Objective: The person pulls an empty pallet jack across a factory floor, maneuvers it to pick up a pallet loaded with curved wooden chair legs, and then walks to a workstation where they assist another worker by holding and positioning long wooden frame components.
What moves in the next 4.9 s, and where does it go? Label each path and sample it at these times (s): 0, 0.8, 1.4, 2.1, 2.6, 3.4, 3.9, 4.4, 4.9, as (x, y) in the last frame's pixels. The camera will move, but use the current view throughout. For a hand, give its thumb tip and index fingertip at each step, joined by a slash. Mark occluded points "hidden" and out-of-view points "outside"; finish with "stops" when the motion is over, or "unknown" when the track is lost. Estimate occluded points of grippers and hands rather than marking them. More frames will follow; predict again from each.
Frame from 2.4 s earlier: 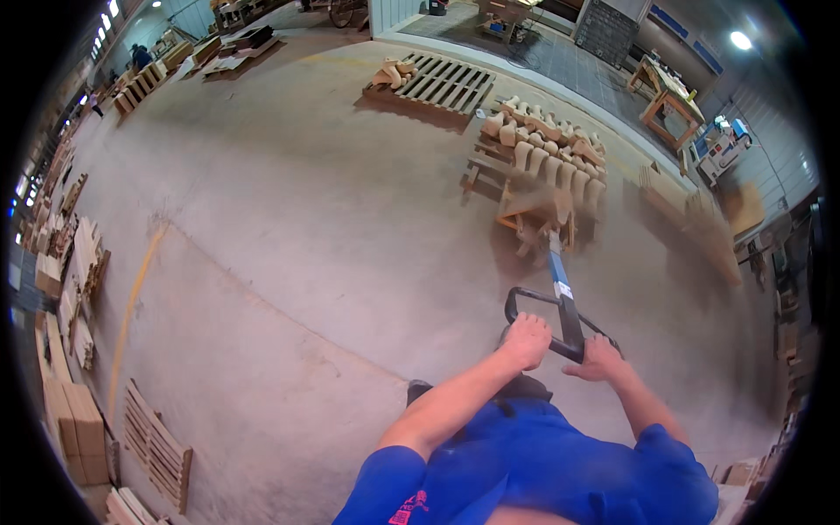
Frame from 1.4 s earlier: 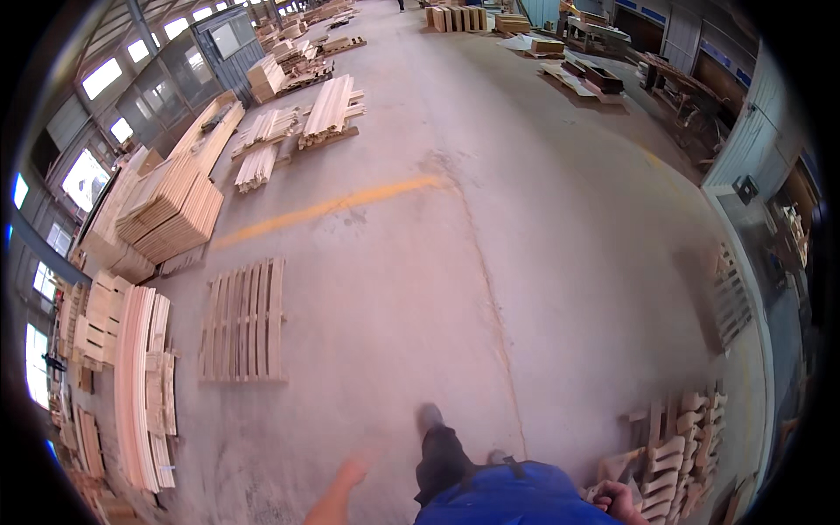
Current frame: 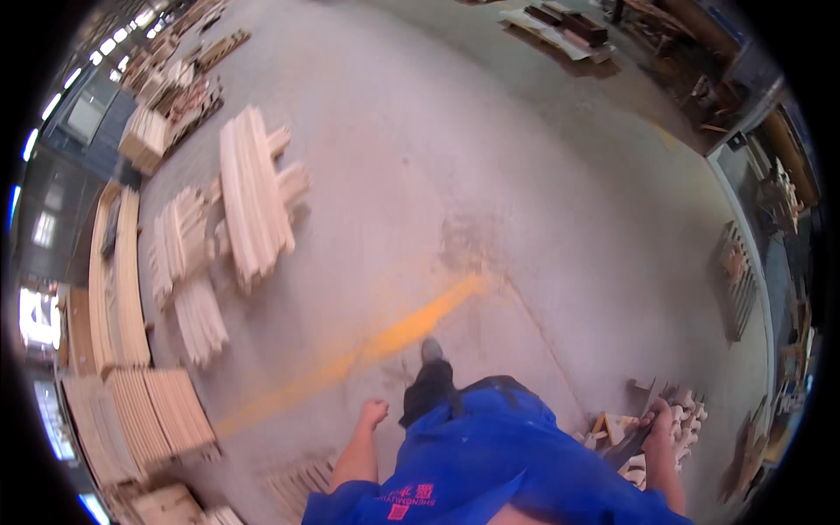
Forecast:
pallet jack with black handle: (619, 446) (607, 163) (493, 46) outside outside outside outside outside outside
pallet of curved wooden chair legs: (667, 433) (664, 153) (533, 28) outside hidden hidden hidden hidden outside
left hand: (387, 405)/(389, 408) (353, 177)/(353, 184) (327, 63)/(326, 68) (321, 36)/(321, 40) (310, 8)/(309, 11) (284, 11)/(284, 15) (271, 5)/(271, 7) (257, 8)/(257, 10) (239, 6)/(239, 7)
right hand: (660, 397)/(655, 406) (620, 134)/(620, 138) (522, 32)/(519, 34) outside outside outside outside outside outside

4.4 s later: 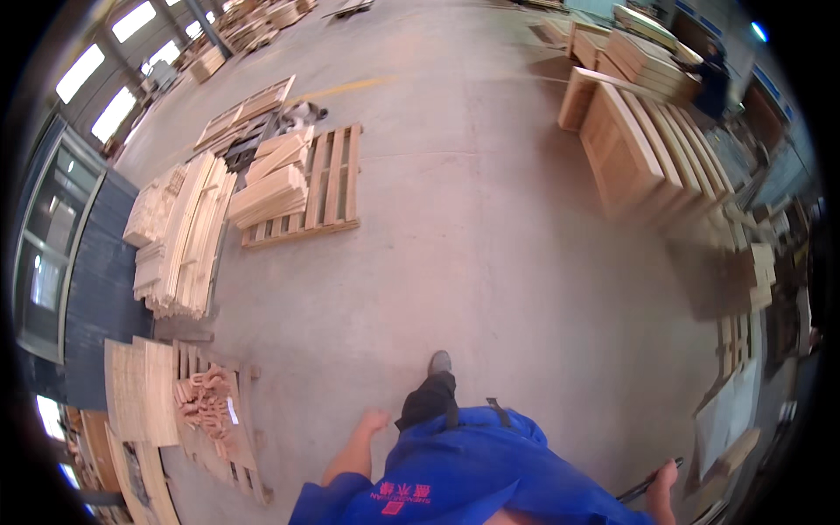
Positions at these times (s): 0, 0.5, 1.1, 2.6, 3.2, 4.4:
pallet jack with black handle: (635, 492) (551, 322) (458, 103) (422, 10) (430, 2) outside
pallet of curved wooden chair legs: hidden (572, 354) (502, 108) outside outside outside
left hand: (387, 414)/(385, 419) (342, 230)/(342, 233) (345, 102)/(346, 104) (371, 22)/(371, 25) (354, 28)/(353, 30) (386, 5)/(385, 7)
right hand: (673, 455)/(663, 464) (623, 263)/(619, 269) (512, 79)/(508, 85) (448, 1)/(445, 3) outside outside

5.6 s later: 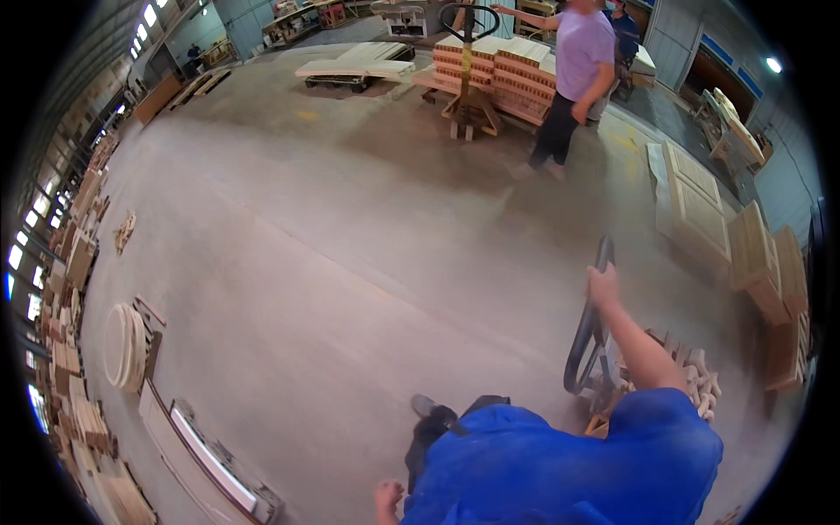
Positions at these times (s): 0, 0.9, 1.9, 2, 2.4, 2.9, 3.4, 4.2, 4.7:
pallet jack with black handle: (593, 357) (279, 253) (190, 191) (189, 187) (173, 170) (169, 156) (154, 147) (139, 141) (130, 141)
pallet of curved wooden chair legs: (680, 374) (297, 228) (180, 188) (178, 186) hidden hidden hidden hidden hidden
left hand: (396, 482)/(394, 479) (217, 344)/(220, 347) (158, 269)/(161, 274) (157, 271)/(159, 277) (144, 239)/(146, 242) (134, 231)/(135, 233) (124, 204)/(125, 207) (115, 203)/(116, 206) (109, 192)/(110, 194)
right hand: (590, 267)/(595, 266) (295, 200)/(315, 196) (184, 200)/(192, 195) (183, 195)/(191, 191) (170, 178)/(173, 181) (164, 168)/(168, 169) (152, 157)/(153, 157) (138, 144)/(139, 146) (129, 144)/(131, 146)

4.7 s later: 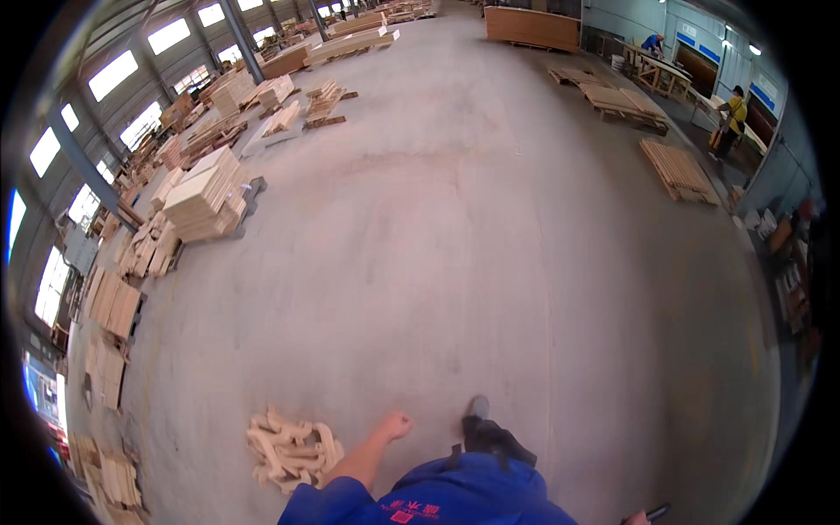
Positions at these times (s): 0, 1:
pallet jack with black handle: (655, 513) (562, 217)
left hand: (413, 425)/(410, 426) (414, 175)/(412, 179)
right hand: (641, 509)/(634, 517) (598, 189)/(602, 197)

